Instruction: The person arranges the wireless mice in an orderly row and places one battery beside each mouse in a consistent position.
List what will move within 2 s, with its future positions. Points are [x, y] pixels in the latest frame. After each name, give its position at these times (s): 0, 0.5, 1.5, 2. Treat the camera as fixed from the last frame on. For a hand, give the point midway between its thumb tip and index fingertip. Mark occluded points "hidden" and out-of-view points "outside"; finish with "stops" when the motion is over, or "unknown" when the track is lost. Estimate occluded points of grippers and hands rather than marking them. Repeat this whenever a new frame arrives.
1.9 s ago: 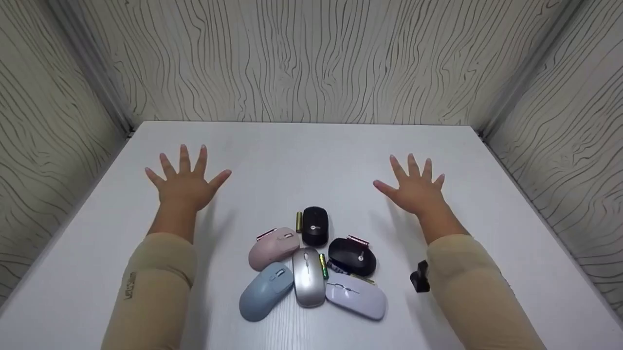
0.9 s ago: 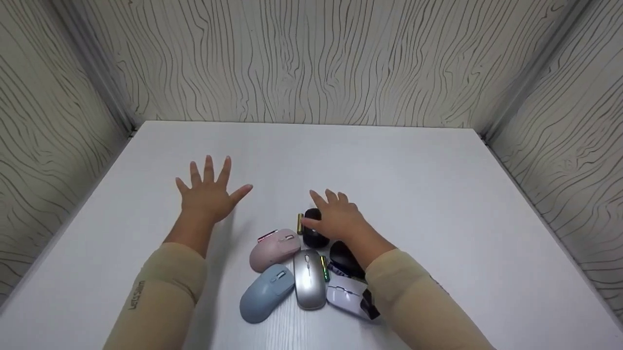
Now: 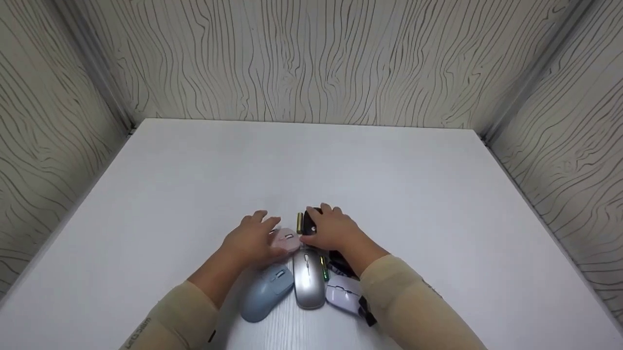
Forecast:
small black mouse: [313, 225] [313, 224] [318, 219] [333, 209]
right hand: [311, 231] [312, 232] [322, 225] [341, 212]

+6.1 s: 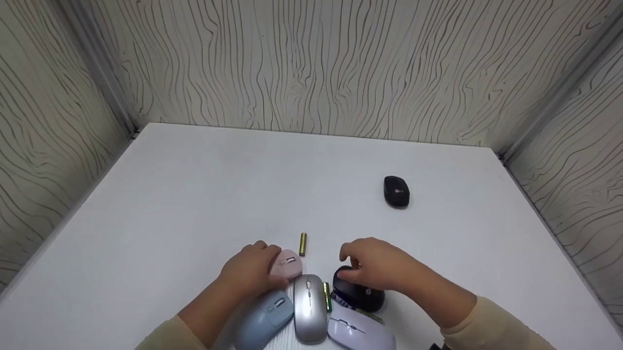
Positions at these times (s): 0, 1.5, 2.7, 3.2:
lavender mouse: [361, 332] [343, 323] [353, 218] [352, 195]
right hand: [349, 277] [354, 333] [362, 225] [361, 196]

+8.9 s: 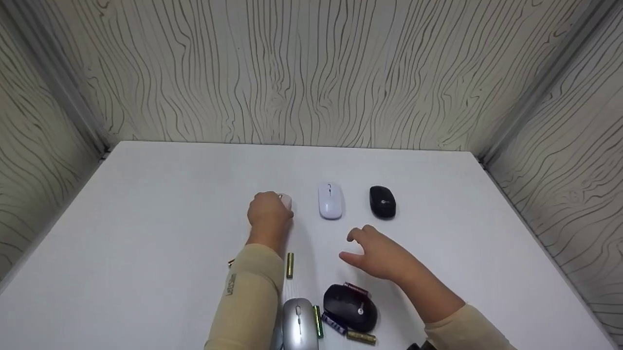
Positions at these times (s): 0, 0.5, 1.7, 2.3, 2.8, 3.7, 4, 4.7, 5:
pink mouse: [283, 203] [278, 195] [269, 201] stops
red battery: [231, 262] [231, 262] hidden hidden [230, 228] [261, 277] [275, 294] [279, 301] [273, 303]
left hand: [290, 217] [286, 204] [270, 205] [239, 222] [234, 236] [265, 287] [278, 307] [285, 304] [293, 272]
right hand: [351, 257] [349, 261] [342, 270] [340, 274] [343, 277] [355, 315] [356, 317] [355, 317] [360, 310]

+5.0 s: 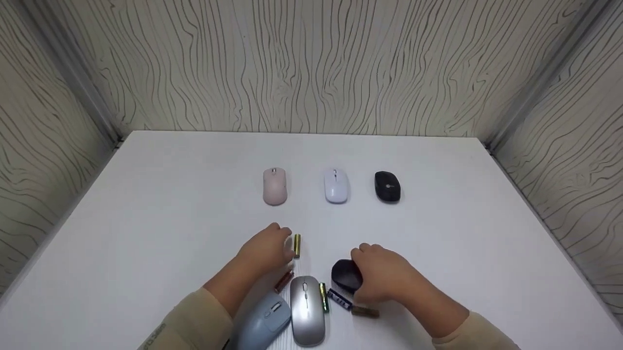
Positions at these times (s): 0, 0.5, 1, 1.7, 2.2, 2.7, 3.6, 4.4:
larger black mouse: [352, 278] [387, 231] [399, 225] stops
gold battery: [297, 246] [298, 252] [300, 266] stops
left hand: [300, 252] [311, 260] [306, 272] [305, 272] [305, 272] [304, 267] [293, 267] [293, 267]
right hand: [364, 287] [396, 238] [409, 229] [404, 239] [405, 238] [365, 239] [306, 322] [319, 319]

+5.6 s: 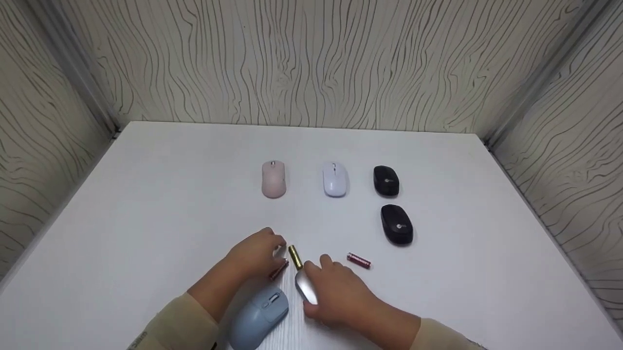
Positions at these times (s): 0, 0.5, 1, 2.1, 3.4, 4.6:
silver mouse: [310, 290] [333, 245] [338, 222] stops
light blue mouse: [259, 318] [259, 318] [259, 318] [259, 318] [274, 309] [265, 262]
left hand: [292, 261] [292, 262] [291, 261] [289, 266] [285, 312] [270, 273]
right hand: [313, 293] [334, 245] [341, 217] [337, 221] [343, 227] [345, 228]

